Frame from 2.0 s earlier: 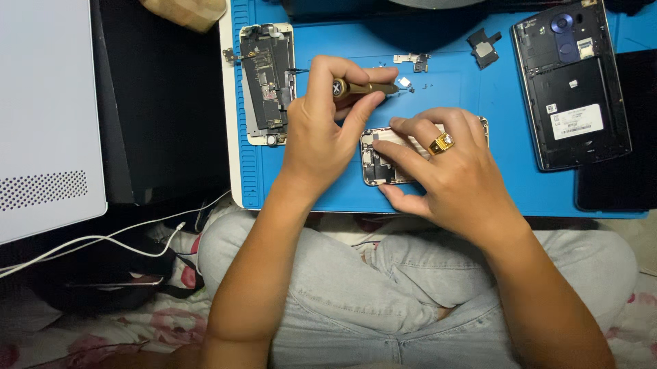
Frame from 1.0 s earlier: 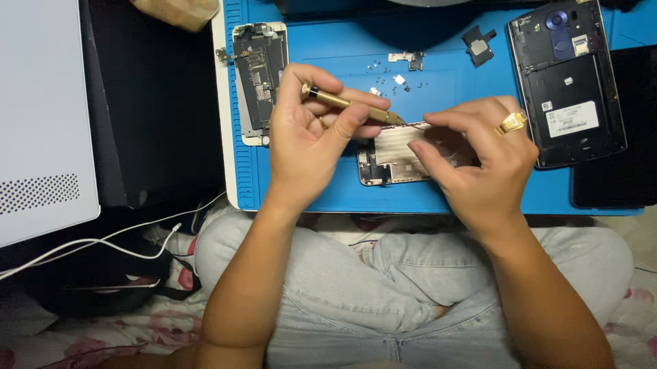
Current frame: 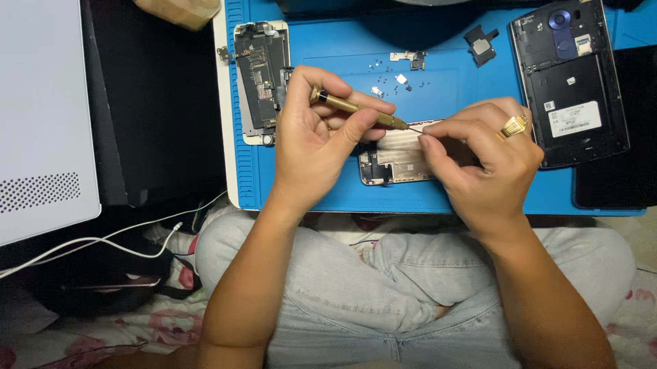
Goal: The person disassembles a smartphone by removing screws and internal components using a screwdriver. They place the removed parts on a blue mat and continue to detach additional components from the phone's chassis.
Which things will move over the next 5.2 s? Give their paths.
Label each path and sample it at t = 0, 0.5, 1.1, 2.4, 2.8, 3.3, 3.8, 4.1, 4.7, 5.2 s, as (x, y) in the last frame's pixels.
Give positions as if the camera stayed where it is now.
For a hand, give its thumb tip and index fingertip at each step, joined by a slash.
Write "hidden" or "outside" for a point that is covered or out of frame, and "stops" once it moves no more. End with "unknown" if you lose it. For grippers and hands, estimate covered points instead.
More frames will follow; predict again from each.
gold precision screwdriver: (361, 111) (360, 112) (343, 113) (353, 115) (358, 124) (365, 128) (363, 127) (362, 127) hidden hidden
left hand: (376, 112)/(344, 97) (377, 115)/(345, 100) (365, 122)/(343, 85) (370, 122)/(357, 93) (374, 122)/(371, 97) (379, 128)/(387, 104) (369, 112)/(383, 98) (380, 119)/(384, 96) (370, 119)/(395, 102) (380, 114)/(393, 94)
right hand: (427, 122)/(432, 135) (425, 124)/(429, 136) (370, 204)/(377, 148) (362, 197)/(371, 140) (362, 196)/(367, 138) stops

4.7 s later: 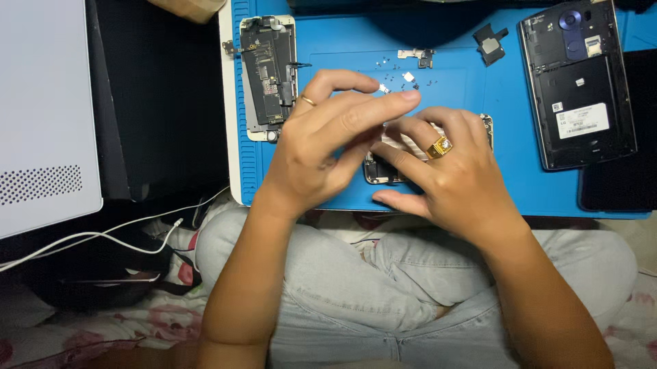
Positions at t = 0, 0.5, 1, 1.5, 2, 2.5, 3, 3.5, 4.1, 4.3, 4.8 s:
gold precision screwdriver: hidden hidden hidden (367, 104) (350, 87) (365, 93) (364, 94) (364, 95) (369, 96) (376, 98) (367, 94)
left hand: (379, 117)/(405, 100) (388, 112)/(404, 92) (378, 120)/(404, 96) (372, 117)/(384, 74) (362, 89)/(354, 78) (376, 98)/(366, 88) (374, 99)/(366, 88) (375, 99)/(368, 89) (379, 101)/(372, 91) (383, 104)/(380, 93) (369, 98)/(359, 83)
right hand: (369, 190)/(377, 136) (367, 189)/(377, 138) (370, 192)/(375, 137) (369, 190)/(376, 139) (372, 176)/(417, 128) (389, 168)/(440, 119) (392, 165)/(441, 127) (386, 169)/(431, 135) (390, 156)/(444, 123) (390, 155)/(445, 122) (428, 119)/(447, 106)

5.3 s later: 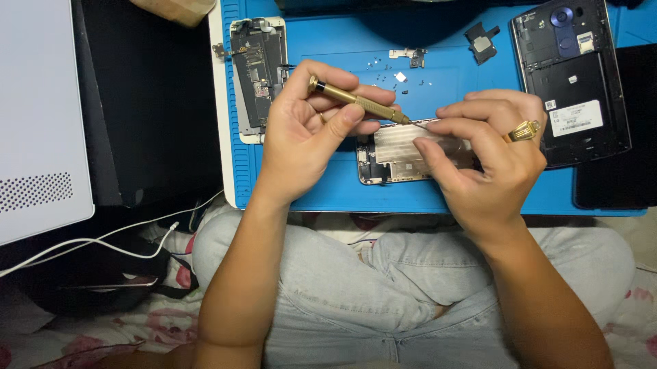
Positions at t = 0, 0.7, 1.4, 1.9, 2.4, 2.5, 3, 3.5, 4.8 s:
gold precision screwdriver: (362, 103) (364, 105) (357, 103) (341, 109) (351, 113) (351, 113) (356, 121) (358, 122) hidden
left hand: (362, 107)/(354, 91) (363, 109)/(355, 93) (359, 109)/(350, 91) (357, 123)/(328, 88) (362, 124)/(346, 91) (362, 124)/(347, 91) (369, 125)/(356, 95) (370, 125)/(360, 97) (377, 136)/(379, 123)
right hand: (418, 126)/(434, 125) (428, 121)/(433, 130) (395, 142)/(427, 121) (366, 206)/(381, 144) (366, 184)/(379, 149) (366, 184)/(380, 148) (364, 181)/(385, 148) (364, 180)/(385, 146) (365, 179)/(381, 143)

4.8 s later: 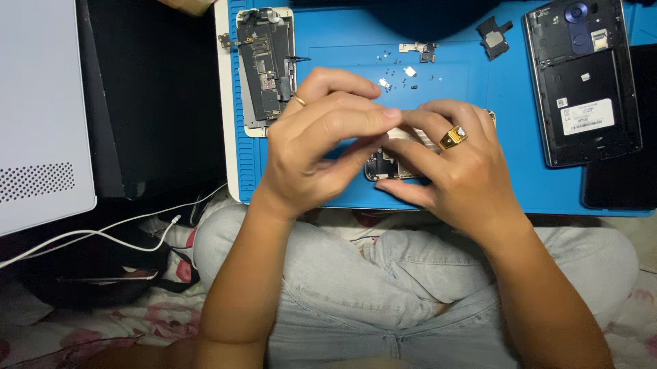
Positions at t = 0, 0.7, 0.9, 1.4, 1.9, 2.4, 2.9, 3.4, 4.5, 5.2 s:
gold precision screwdriver: hidden hidden hidden (363, 104) (351, 98) (321, 78) (299, 71) (325, 76) (369, 92) (362, 90)
left hand: (387, 130)/(391, 118) (385, 131)/(386, 120) (388, 136)/(393, 120) (374, 115)/(366, 77) (364, 109)/(343, 67) (330, 88)/(282, 31) (309, 72)/(253, 18) (332, 80)/(292, 47) (367, 96)/(343, 90) (363, 93)/(337, 83)
right hand: (371, 176)/(388, 139) (369, 175)/(386, 139) (372, 177)/(385, 135) (387, 174)/(430, 119) (412, 146)/(457, 110) (406, 141)/(450, 109) (412, 137)/(445, 114) (417, 132)/(446, 113) (433, 122)/(446, 103) (437, 119)/(448, 100)

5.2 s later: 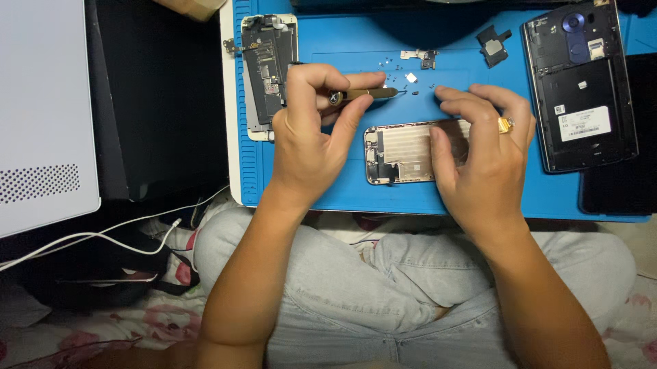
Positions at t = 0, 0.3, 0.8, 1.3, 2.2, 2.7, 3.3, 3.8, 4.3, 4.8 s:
gold precision screwdriver: (365, 95) (365, 95) (371, 97) (370, 99) (329, 101) (337, 80) (356, 114) (352, 111) (351, 118) (351, 96)
tiny black phone bracket: (416, 93) (416, 93) (416, 93) (416, 93) hidden hidden (408, 148) (401, 147) (399, 148) (392, 149)
left hand: (366, 98)/(341, 89) (363, 97)/(338, 88) (369, 100)/(345, 93) (368, 101)/(341, 93) (331, 92)/(294, 52) (343, 113)/(376, 113) (399, 155)/(398, 141) (392, 147)/(393, 138) (390, 151)/(397, 140) (388, 148)/(380, 145)
right hand: (438, 124)/(449, 106) (440, 123)/(448, 104) (441, 121)/(445, 101) (446, 119)/(449, 93) (416, 94)/(417, 74) (421, 111)/(460, 88) (415, 143)/(454, 114) (404, 145)/(447, 124) (403, 146)/(444, 125) (390, 145)/(418, 143)

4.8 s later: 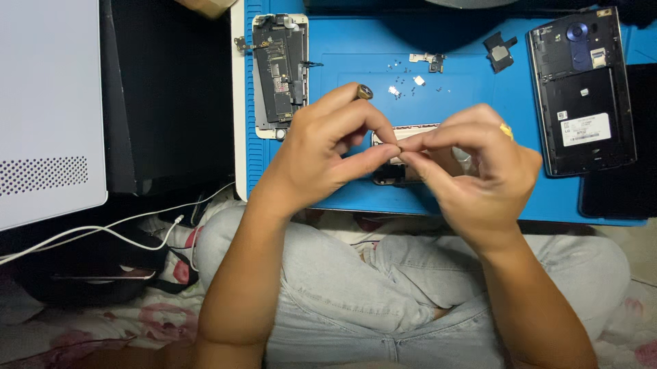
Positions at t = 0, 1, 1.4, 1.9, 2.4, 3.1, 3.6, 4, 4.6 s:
gold precision screwdriver: (362, 95) (366, 101) (362, 99) (320, 74) (303, 70) (302, 75) (304, 78) (306, 68) (311, 65)
tiny black phone bracket: (399, 150) (396, 153) (393, 146) (381, 146) hidden hidden hidden hidden hidden
left hand: (397, 147)/(389, 145) (393, 150)/(394, 152) (389, 142)/(386, 147) (357, 118)/(356, 125) (341, 116)/(337, 128) (334, 126)/(331, 132) (336, 125)/(331, 135) (334, 105)/(350, 111) (337, 96)/(359, 96)
right hand: (397, 146)/(426, 143) (391, 148)/(402, 151) (395, 132)/(396, 141) (390, 145)/(386, 143) (390, 139)/(392, 142) (394, 134)/(410, 156) (390, 140)/(409, 150) (388, 156)/(401, 146) (371, 200)/(383, 147)

